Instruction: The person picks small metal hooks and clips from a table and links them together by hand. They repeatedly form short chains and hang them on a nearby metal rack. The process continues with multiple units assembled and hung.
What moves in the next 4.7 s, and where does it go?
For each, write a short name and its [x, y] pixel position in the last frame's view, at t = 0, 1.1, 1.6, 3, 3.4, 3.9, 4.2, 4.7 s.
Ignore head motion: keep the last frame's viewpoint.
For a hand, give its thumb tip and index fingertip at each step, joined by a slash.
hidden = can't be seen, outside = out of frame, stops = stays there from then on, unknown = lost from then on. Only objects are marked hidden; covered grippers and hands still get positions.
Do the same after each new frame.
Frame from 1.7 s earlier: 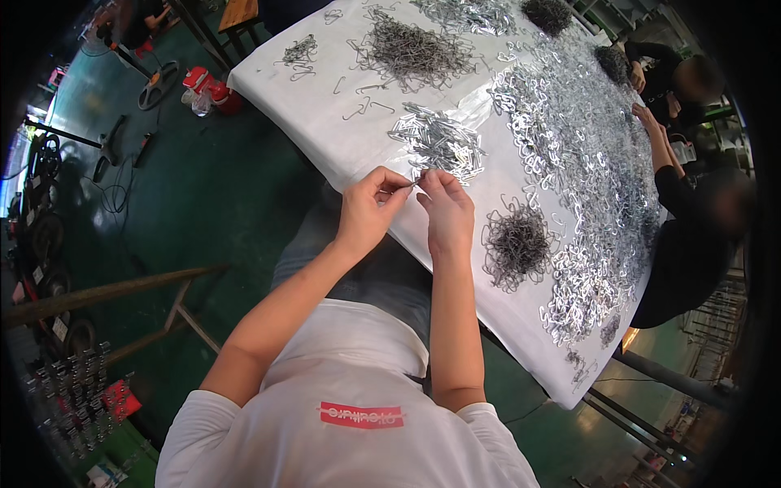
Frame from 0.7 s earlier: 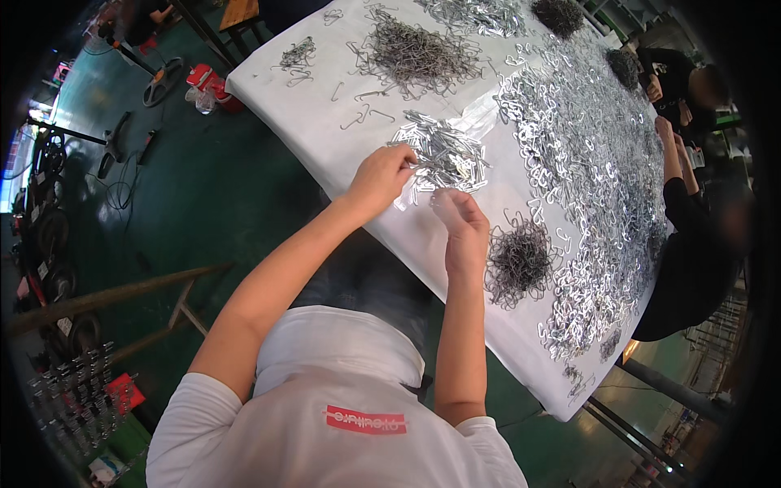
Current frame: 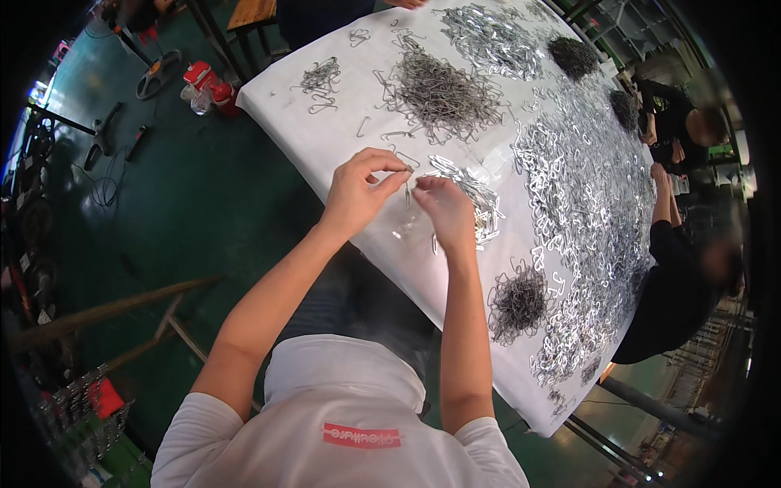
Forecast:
chain of metal hooks and clips: [408, 185] [389, 192] [420, 210] [439, 168] [410, 155] [326, 109] [326, 123] [361, 132]
left hand: [403, 176]/[405, 169] [382, 200]/[384, 192] [409, 217]/[413, 207] [435, 160]/[435, 157] [408, 144]/[409, 137] [321, 109]/[320, 100] [322, 117]/[321, 106] [353, 133]/[352, 122]
right hand: [417, 192]/[420, 187] [410, 175]/[414, 172] [435, 205]/[446, 202] [444, 190]/[454, 192] [409, 168]/[418, 165] [360, 129]/[373, 128] [370, 130]/[384, 130] [392, 110]/[384, 116]

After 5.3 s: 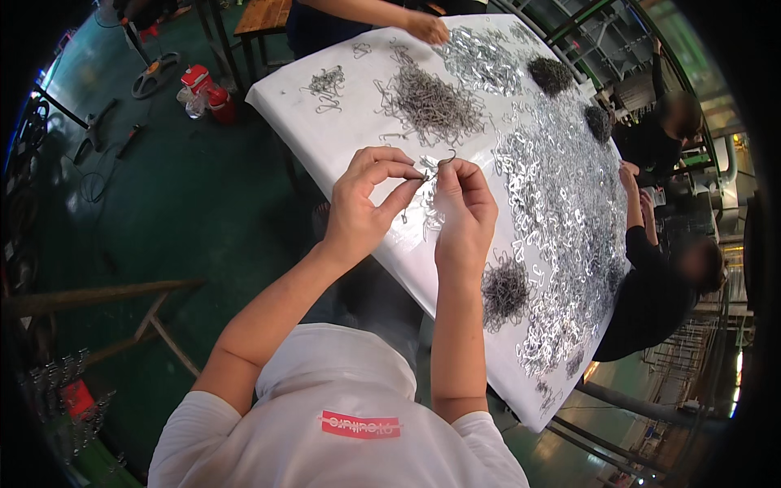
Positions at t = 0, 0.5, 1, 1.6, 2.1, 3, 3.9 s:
chain of metal hooks and clips: [422, 185] [435, 268] [384, 284] [366, 266] [362, 253] [365, 262] [362, 264]
left hand: [414, 187]/[415, 174] [413, 187]/[410, 181] [404, 187]/[404, 177] [367, 249]/[367, 245] [353, 260]/[356, 250] [359, 270]/[360, 262] [361, 268]/[360, 261]
right hand: [445, 167]/[438, 169] [450, 265]/[450, 266] [395, 282]/[395, 283] [370, 267]/[372, 267] [388, 213]/[388, 205] [382, 159]/[384, 155] [382, 206]/[381, 207]

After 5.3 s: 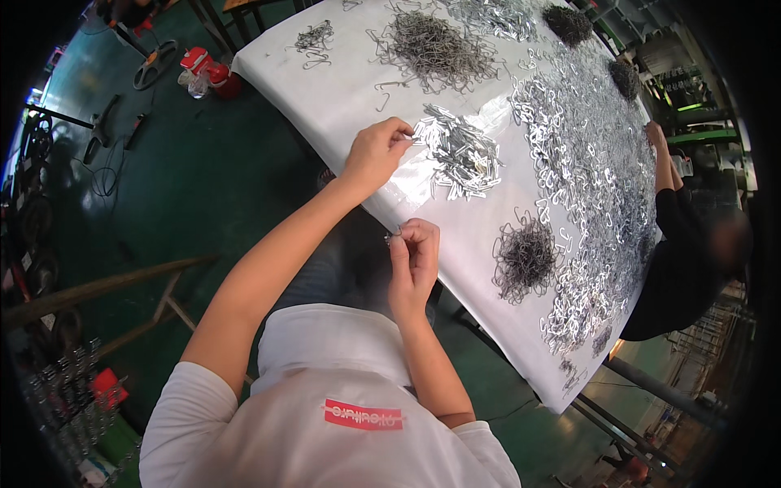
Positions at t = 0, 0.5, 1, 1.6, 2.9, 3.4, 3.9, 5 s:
chain of metal hooks and clips: [390, 238] [381, 221] [365, 214] [368, 225] [381, 229] [385, 227] [371, 211] [372, 219]
dark wire hook: [382, 102] [382, 102] [382, 102] [385, 177] hidden hidden hidden hidden
left hand: [410, 145]/[410, 139] [377, 212]/[379, 203] [364, 219]/[362, 209] [363, 229]/[363, 221] [415, 153]/[412, 144] [386, 213]/[388, 204] [367, 220]/[367, 209] [369, 226]/[367, 215]
right hand: [394, 236]/[397, 235] [380, 226]/[385, 225] [395, 140]/[401, 139] [395, 182]/[397, 181] [394, 235]/[399, 232] [385, 229]/[392, 224] [397, 129]/[395, 118] [366, 82]/[374, 84]

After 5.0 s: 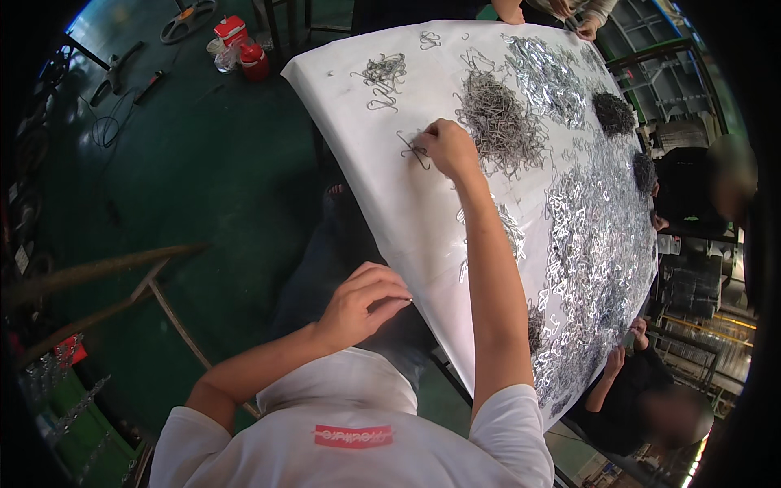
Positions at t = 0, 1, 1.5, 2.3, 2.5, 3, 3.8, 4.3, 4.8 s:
chain of metal hooks and clips: [409, 300] [417, 321] [416, 324] [416, 305] [413, 300] [408, 305] [422, 316] [419, 315] [411, 317]
left hand: [403, 304]/[406, 297] [406, 316]/[413, 310] [470, 197]/[469, 190] [420, 298]/[421, 288] [409, 299]/[415, 290] [400, 307]/[406, 301] [415, 316]/[423, 309] [443, 246]/[449, 238] [454, 203]/[461, 198]
right hand: [422, 137]/[428, 139] [431, 323]/[431, 321] [424, 328]/[425, 327] [415, 308]/[420, 307] [409, 306]/[414, 302] [458, 185]/[463, 186] [436, 316]/[436, 316] [429, 323]/[436, 320] [417, 317]/[421, 314]

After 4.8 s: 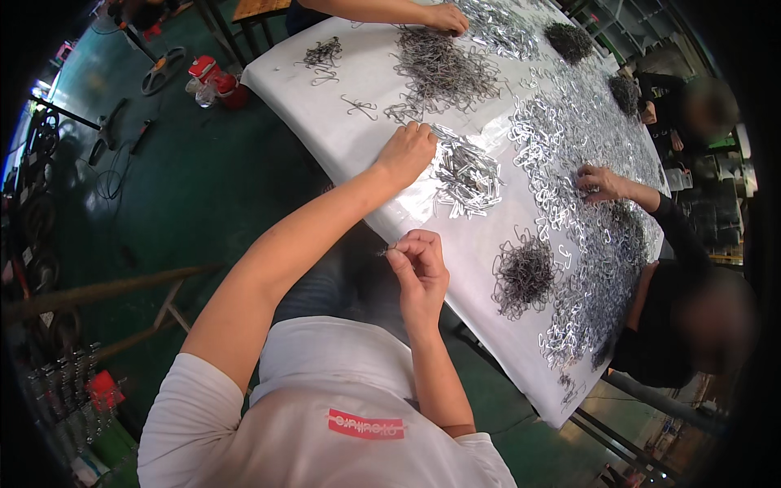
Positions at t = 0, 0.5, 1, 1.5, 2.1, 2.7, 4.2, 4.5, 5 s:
chain of metal hooks and clips: [382, 253] [371, 257] [365, 248] [360, 239] [370, 230] [377, 236] [369, 245] [373, 248] [382, 228]
left hand: [419, 151]/[424, 145] [403, 150]/[401, 145] [377, 210]/[379, 201] [364, 223]/[368, 217] [366, 238]/[370, 228] [370, 243]/[374, 232] [411, 156]/[413, 151] [401, 176]/[401, 169] [376, 221]/[379, 210]
right hand: [389, 251]/[393, 249] [379, 251]/[382, 248] [369, 246]/[373, 243] [363, 242]/[368, 238] [378, 115]/[382, 114] [403, 148]/[402, 149] [379, 245]/[384, 243] [383, 244]/[388, 242] [378, 237]/[384, 232]

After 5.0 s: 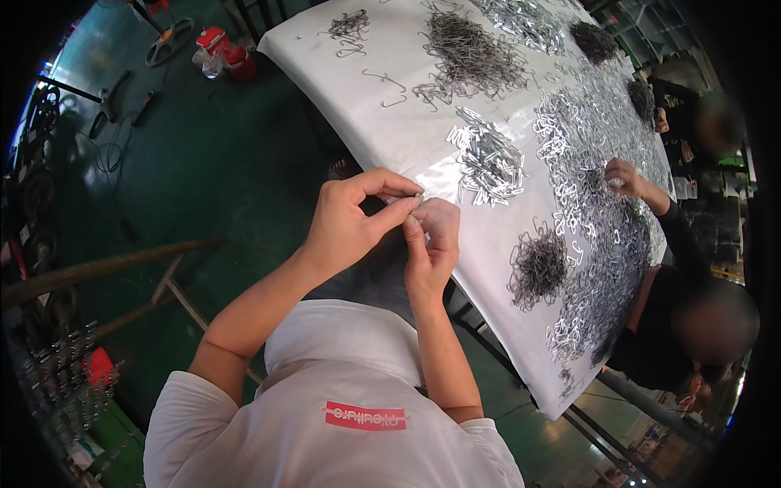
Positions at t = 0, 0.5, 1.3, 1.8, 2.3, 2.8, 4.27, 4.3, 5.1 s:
chain of metal hooks and clips: [411, 210] [397, 202] [407, 214] [418, 223] [414, 233] [414, 227] [333, 189] [327, 187] [87, 204]
dark wire hook: [393, 102] [393, 102] [393, 102] [393, 102] [393, 102] [393, 102] [357, 81] [356, 80] [83, 193]
left hand: [408, 202]/[411, 191] [396, 206]/[401, 193] [398, 220]/[405, 207] [411, 224]/[421, 206] [472, 164]/[472, 158] [444, 171]/[444, 164] [327, 167]/[326, 152] [316, 164]/[315, 151] [90, 220]/[81, 213]
right hand: [404, 219]/[411, 214] [384, 80]/[390, 76] [428, 215]/[427, 215] [435, 222]/[440, 221] [426, 236]/[430, 236] [423, 227]/[428, 225] [369, 79]/[371, 78] [354, 80]/[357, 79] [83, 188]/[90, 186]

